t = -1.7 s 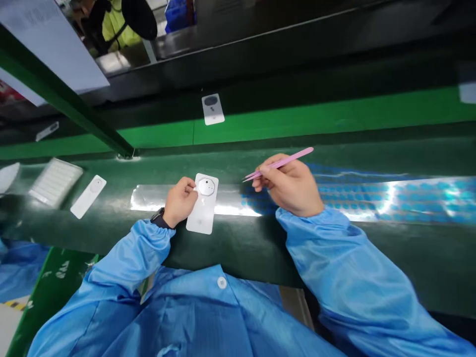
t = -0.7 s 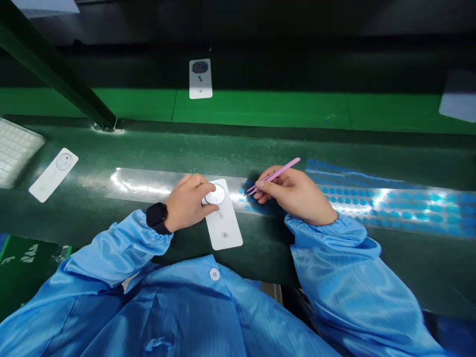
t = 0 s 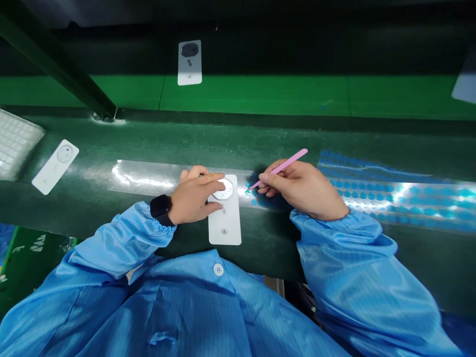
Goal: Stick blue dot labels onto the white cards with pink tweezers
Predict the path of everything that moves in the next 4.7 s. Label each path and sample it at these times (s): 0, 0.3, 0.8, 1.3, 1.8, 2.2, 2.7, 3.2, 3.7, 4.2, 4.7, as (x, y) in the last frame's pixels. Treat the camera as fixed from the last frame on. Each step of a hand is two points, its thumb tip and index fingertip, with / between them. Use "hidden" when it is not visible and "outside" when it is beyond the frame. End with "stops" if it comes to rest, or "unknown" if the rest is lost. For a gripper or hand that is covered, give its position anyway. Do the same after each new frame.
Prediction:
pink tweezers: (277, 170) (282, 166) (260, 167) (260, 166) (260, 167) (259, 167) (262, 172) (266, 178) (265, 181) (263, 189) (261, 187)
blue dot label: (248, 191) (244, 191) (230, 191) stops
right hand: (251, 175)/(260, 182) (254, 170)/(261, 179) (233, 172)/(243, 179) (234, 172)/(242, 179) (234, 173)/(242, 179) (235, 173)/(241, 180) (237, 177)/(243, 182) (242, 182)/(245, 187) (241, 184)/(243, 190) (240, 188)/(241, 195) (239, 187)/(241, 194)

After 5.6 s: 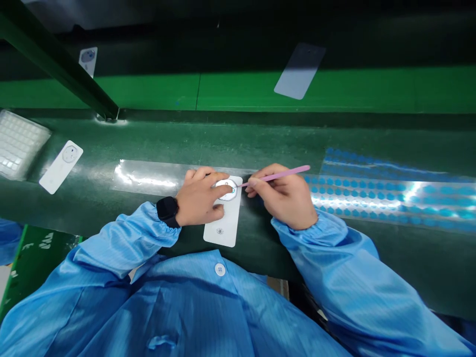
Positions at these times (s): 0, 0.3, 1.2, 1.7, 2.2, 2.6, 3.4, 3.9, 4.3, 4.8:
pink tweezers: (273, 177) (277, 168) (275, 163) (286, 160) (285, 159) (286, 158) (283, 161) (279, 160) (288, 161) (265, 165)
white card with ring: (222, 210) (217, 207) (206, 206) (205, 201) (177, 76) (158, 68) stops
white card with ring: (300, 70) (300, 70) (300, 70) (300, 70) (300, 70) (275, 18) (223, 201) (222, 203) (222, 206) (224, 208)
blue dot label: (233, 189) (231, 189) (224, 188) (215, 183) hidden hidden hidden hidden hidden hidden
blue dot label: hidden hidden hidden hidden hidden hidden hidden (249, 183) (252, 184) (231, 188)
left hand: (218, 205)/(230, 192) (217, 204)/(228, 193) (211, 201)/(219, 190) (212, 195)/(220, 171) (210, 44)/(207, 36) (241, 69)/(234, 58) (207, 189)/(206, 186) (219, 200)/(220, 190) (221, 204)/(221, 187) (223, 206)/(224, 190)
right hand: (246, 178)/(251, 186) (251, 169)/(258, 175) (250, 166)/(260, 169) (265, 163)/(264, 165) (268, 161)/(262, 166) (272, 161)/(265, 168) (253, 169)/(264, 170) (251, 167)/(261, 171) (263, 165)/(270, 172) (237, 169)/(247, 176)

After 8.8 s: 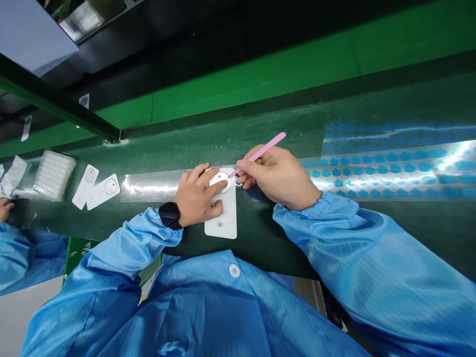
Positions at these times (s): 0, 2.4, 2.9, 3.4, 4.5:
pink tweezers: (257, 155) (251, 158) (257, 155) (280, 153) (278, 155)
white card with ring: (221, 203) (140, 93) stops
white card with ring: (103, 191) (115, 197) hidden hidden (227, 214)
left hand: (219, 201)/(226, 184) (131, 199)/(124, 188) unknown
right hand: (232, 163)/(239, 166) (227, 167)/(240, 168) (228, 159)/(245, 162) (250, 167)/(264, 170) (249, 165)/(265, 171)

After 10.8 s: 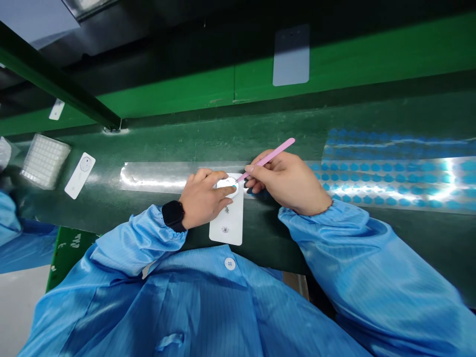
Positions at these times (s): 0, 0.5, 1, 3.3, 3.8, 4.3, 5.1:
pink tweezers: (266, 160) (265, 159) (265, 160) (271, 157) (276, 159) (280, 161) (285, 168)
white card with ring: (227, 208) (227, 209) (226, 208) hidden (121, 92) stops
white card with ring: (291, 56) (291, 56) (291, 56) hidden (218, 175) (224, 190) (227, 202)
left hand: (230, 200)/(233, 191) (231, 199)/(233, 189) (230, 200)/(234, 192) (199, 55)/(192, 49) (204, 171)/(209, 153) (220, 186)/(218, 166) (223, 200)/(224, 179)

